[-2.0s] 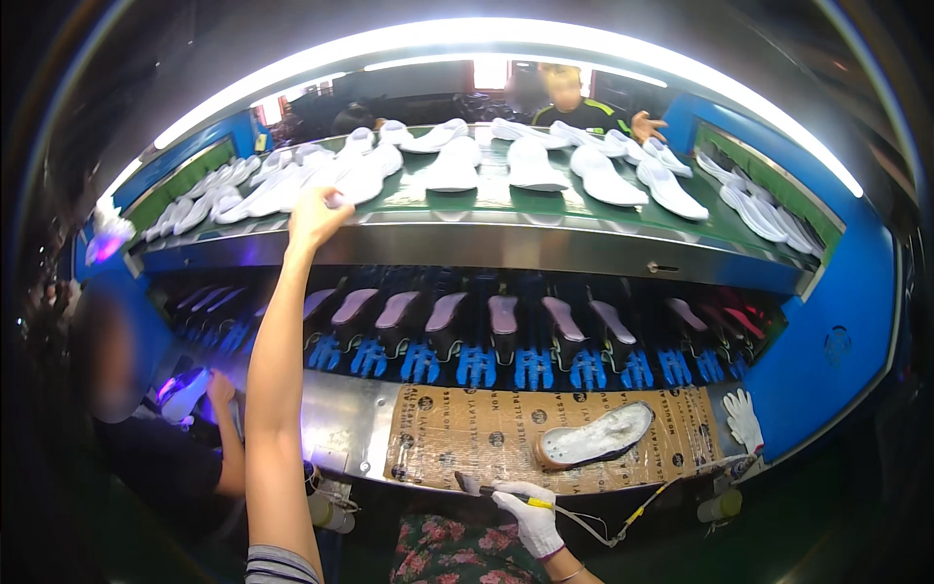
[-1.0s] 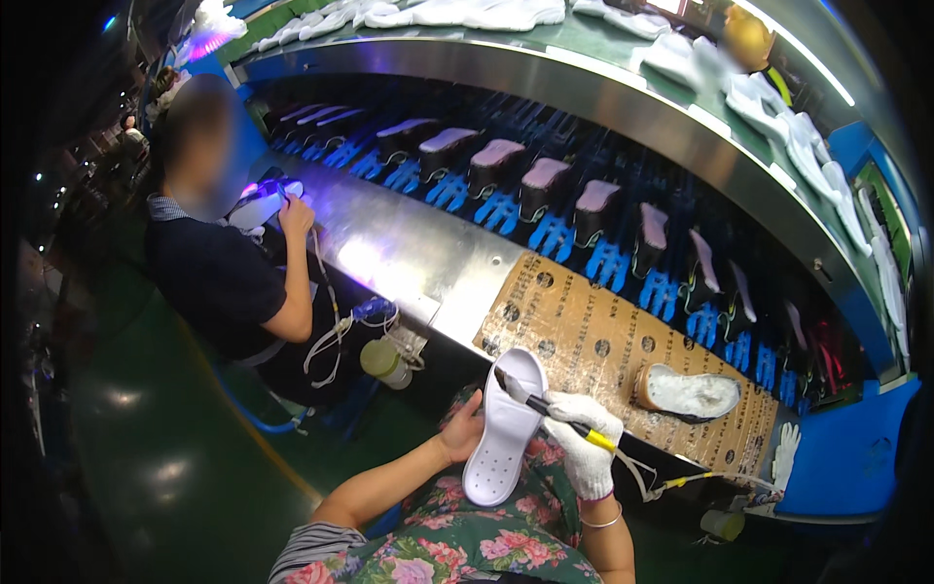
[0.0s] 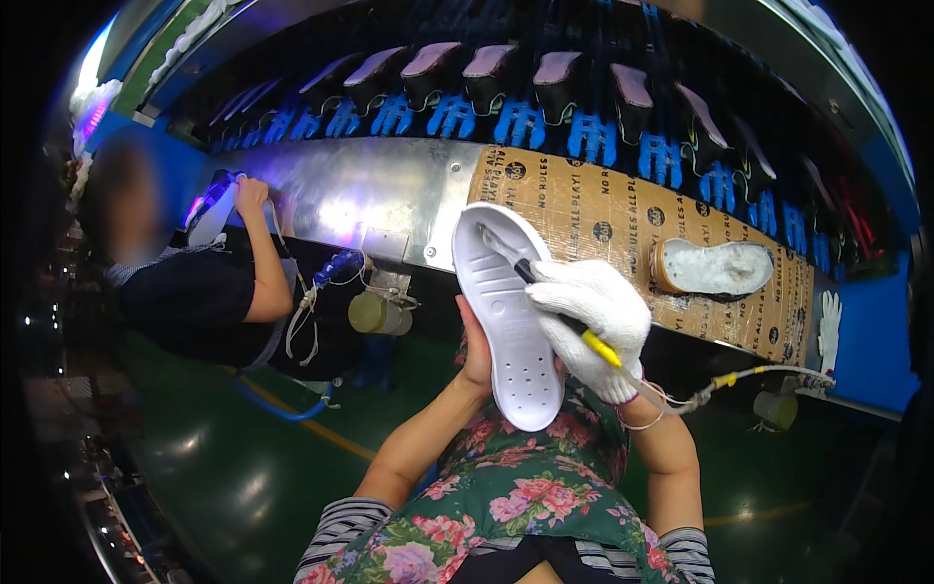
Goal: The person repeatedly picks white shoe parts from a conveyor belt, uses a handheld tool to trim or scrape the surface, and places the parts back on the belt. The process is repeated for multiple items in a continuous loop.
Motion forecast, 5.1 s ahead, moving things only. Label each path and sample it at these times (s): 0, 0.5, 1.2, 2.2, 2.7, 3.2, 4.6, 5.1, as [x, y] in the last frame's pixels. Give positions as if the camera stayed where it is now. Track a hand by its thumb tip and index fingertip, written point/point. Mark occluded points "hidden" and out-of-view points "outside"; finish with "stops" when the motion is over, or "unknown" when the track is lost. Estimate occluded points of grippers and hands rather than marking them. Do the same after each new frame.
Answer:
yellow-handled brush with hose: [534, 277] [497, 328] [485, 361] [501, 356] [506, 371] [573, 302] [538, 276] [505, 318]
white shoe sole: [509, 318] [480, 297] [450, 262] [525, 264] [547, 295] [483, 195] [510, 297] [489, 256]
left hand: [445, 292]/[527, 267] [418, 278]/[499, 257] [382, 261]/[482, 233] [462, 228]/[551, 266] [545, 256]/[552, 281] [459, 186]/[496, 168] [464, 311]/[525, 285] [446, 289]/[520, 255]
right hand: [535, 322]/[526, 299] [507, 361]/[493, 345] [499, 387]/[483, 378] [501, 384]/[491, 368] [511, 386]/[497, 379] [577, 308]/[578, 290] [536, 321]/[530, 297] [511, 342]/[504, 324]

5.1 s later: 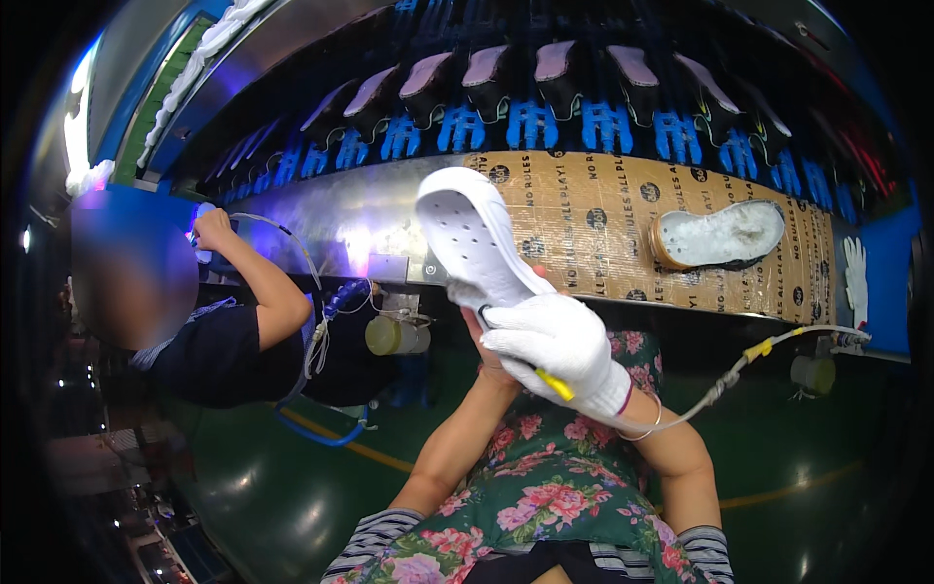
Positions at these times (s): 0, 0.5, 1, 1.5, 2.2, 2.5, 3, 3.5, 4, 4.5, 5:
yellow-handled brush with hose: [496, 324] [513, 322] [516, 379] [525, 351] [517, 372] [530, 351] [550, 334] [550, 338] [600, 297] [585, 309] [594, 310]
white shoe sole: [485, 263] [464, 256] [477, 250] [528, 249] [543, 251] [530, 233] [522, 252] [501, 250] outside outside outside
left hand: [447, 302]/[516, 257] [426, 283]/[507, 242] [420, 271]/[509, 233] [431, 253]/[557, 258] [439, 254]/[556, 248] [426, 241]/[556, 243] [457, 246]/[538, 233] [434, 272]/[513, 236] outside outside outside
right hand: [507, 347]/[494, 331] [519, 357]/[508, 345] [518, 392]/[510, 384] [536, 385]/[524, 371] [528, 405]/[516, 395] [528, 386]/[523, 376] [551, 353]/[549, 339] [567, 348]/[566, 335] [596, 307]/[596, 291] [578, 315]/[576, 303] [587, 316]/[582, 302]

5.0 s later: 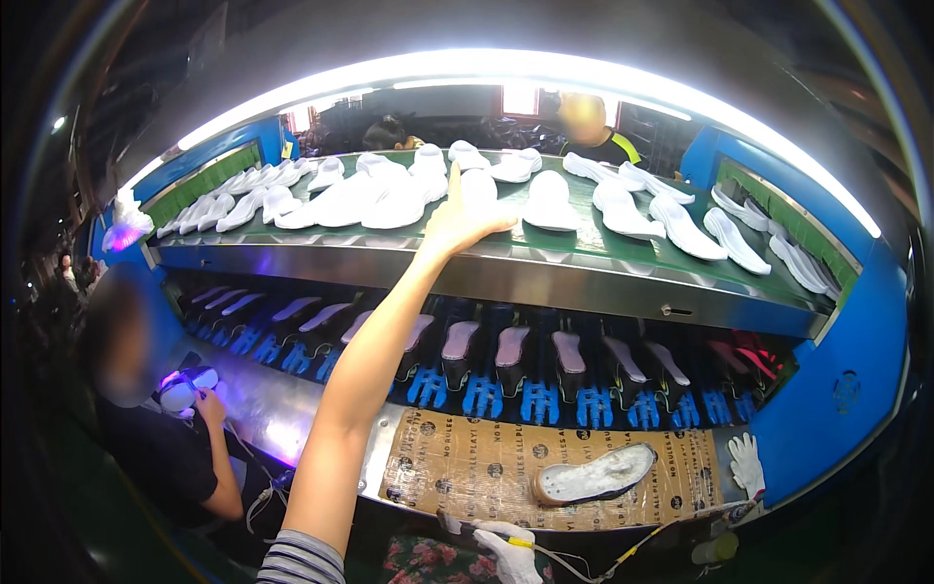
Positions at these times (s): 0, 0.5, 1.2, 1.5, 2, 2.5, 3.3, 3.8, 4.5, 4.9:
yellow-handled brush with hose: [482, 531] [486, 534] [482, 527] [483, 520] [515, 505] [449, 517] [431, 492] [410, 507] [402, 526] [395, 550]
white shoe sole: [398, 203] [398, 203] [349, 199] [335, 199] [307, 247] [423, 552] [430, 528] [418, 533] [389, 518] [371, 497]
left hand: [512, 225]/[449, 161] [497, 212]/[455, 151] [363, 221]/[350, 208] [343, 222]/[323, 214] [286, 275]/[269, 274] [401, 488]/[413, 478] [383, 509]/[443, 494] [371, 514]/[427, 502] [339, 502]/[407, 494] [323, 488]/[403, 487]
right hand: [476, 535]/[473, 526] [481, 534]/[482, 525] [478, 528]/[477, 521] [482, 523]/[485, 517] [515, 509]/[517, 499] [458, 529]/[459, 516] [440, 516]/[426, 500] [416, 538]/[403, 522] [409, 552]/[398, 537] [401, 570]/[388, 559]

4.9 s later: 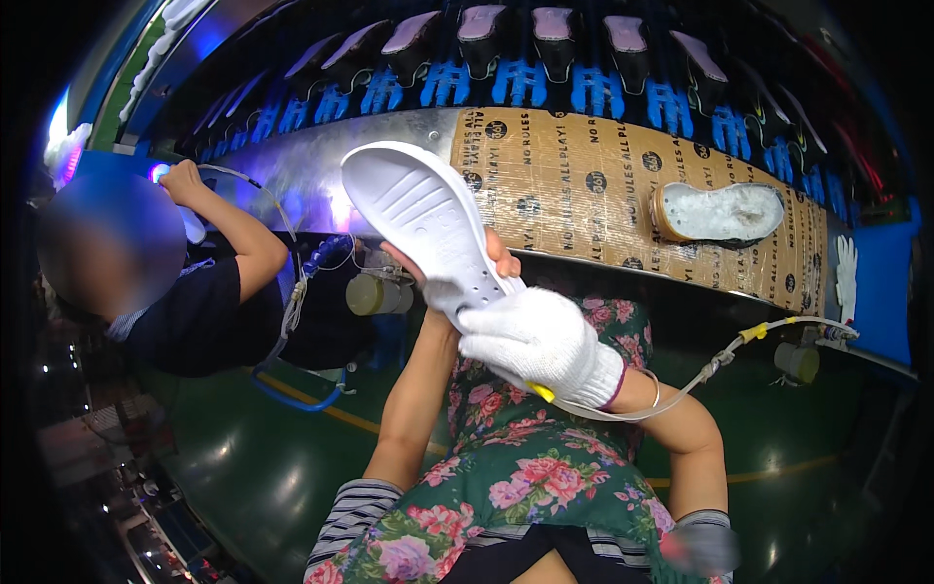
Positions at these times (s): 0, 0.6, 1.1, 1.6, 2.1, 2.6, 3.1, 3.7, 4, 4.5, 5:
yellow-handled brush with hose: [479, 324] [482, 321] [478, 362] [490, 324] [558, 261] [536, 262] [538, 220] [487, 277] [501, 262] [502, 306] [499, 320]
white shoe sole: [438, 241] [426, 219] [470, 216] [528, 241] [476, 172] [493, 289] [522, 262] [498, 248] [498, 235] [460, 214] [451, 206]
left hand: [372, 247]/[481, 217] [352, 223]/[434, 161] [382, 196]/[516, 190] [505, 208]/[535, 225] [458, 151]/[506, 137] [444, 287]/[508, 267] [470, 278]/[534, 247] [462, 272]/[520, 246] [436, 259]/[508, 218] [409, 245]/[493, 199] [397, 228]/[485, 178]
right hand: [489, 352]/[470, 343] [488, 354]/[471, 342] [493, 390]/[474, 379] [504, 352]/[483, 346] [564, 272]/[561, 256] [544, 274]/[542, 253] [549, 265]/[536, 240] [507, 305]/[489, 288] [510, 297]/[498, 280] [516, 327]/[503, 314] [504, 347]/[490, 335]

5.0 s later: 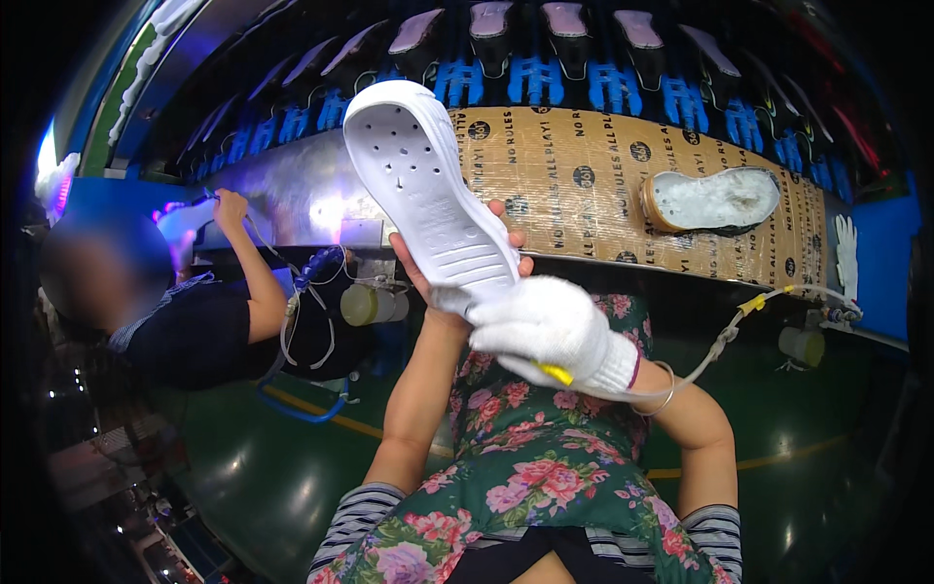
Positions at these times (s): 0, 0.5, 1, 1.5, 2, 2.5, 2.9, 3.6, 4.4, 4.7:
yellow-handled brush with hose: [489, 324] [503, 326] [495, 320] [487, 359] [496, 321] [527, 258] [522, 300] [603, 276] [562, 268] [577, 265]
white shoe sole: [435, 212] [459, 197] [526, 215] [519, 201] [491, 175] [497, 204] [495, 217] [352, 61] hidden hidden
left hand: [382, 238]/[467, 180] [371, 221]/[506, 205] [416, 207]/[541, 199] [407, 201]/[542, 185] [396, 182]/[529, 174] [434, 205]/[512, 183] [440, 217]/[513, 203] [258, 201]/[447, 60] unknown
right hand: [496, 351]/[479, 341] [508, 347]/[499, 334] [513, 359]/[493, 346] [504, 386]/[492, 375] [504, 343]/[495, 331] [540, 279]/[532, 267] [533, 301]/[517, 296] [613, 289]/[611, 267] [563, 272]/[556, 258] [580, 267]/[576, 254]

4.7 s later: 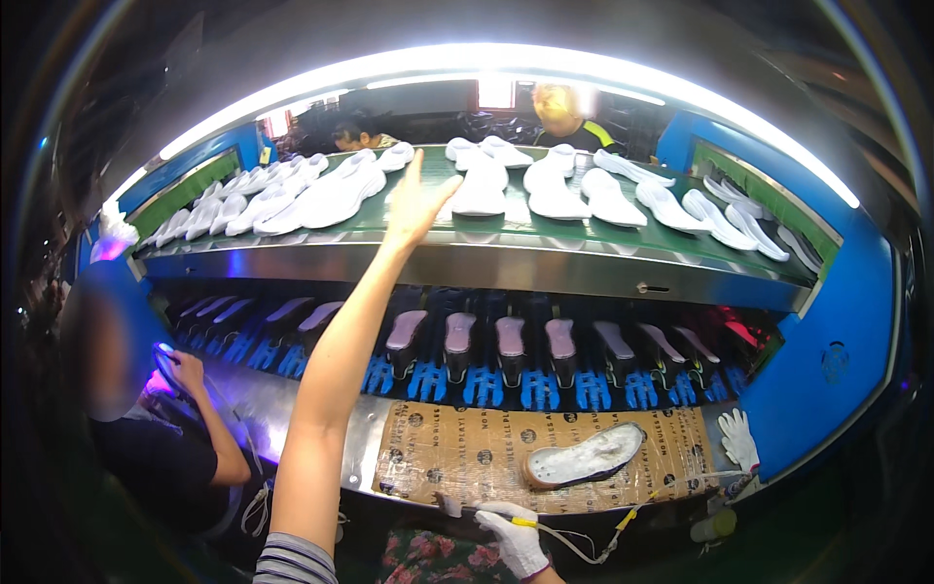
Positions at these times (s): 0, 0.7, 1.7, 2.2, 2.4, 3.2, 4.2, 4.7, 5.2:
yellow-handled brush with hose: [479, 514] [514, 471] [426, 473] [406, 500] [412, 493] [398, 523] [404, 541] [414, 537] [459, 499]
white shoe sole: [337, 197] [299, 387] [428, 519] [418, 525] [407, 521] [370, 483] [403, 466] [439, 489] [388, 449]
left hand: [460, 188]/[409, 148] [221, 388]/[201, 377] [378, 500]/[436, 485] [375, 507]/[428, 496] [361, 501]/[416, 485] [324, 478]/[404, 478] [348, 439]/[432, 454] [425, 458]/[461, 479] [367, 441]/[392, 425]
right hand: [480, 515]/[478, 507] [519, 477]/[520, 463] [433, 501]/[420, 484] [414, 524]/[400, 510] [420, 525]/[409, 509] [402, 547]/[394, 538] [417, 566]/[401, 552] [423, 559]/[409, 549] [467, 503]/[465, 492]

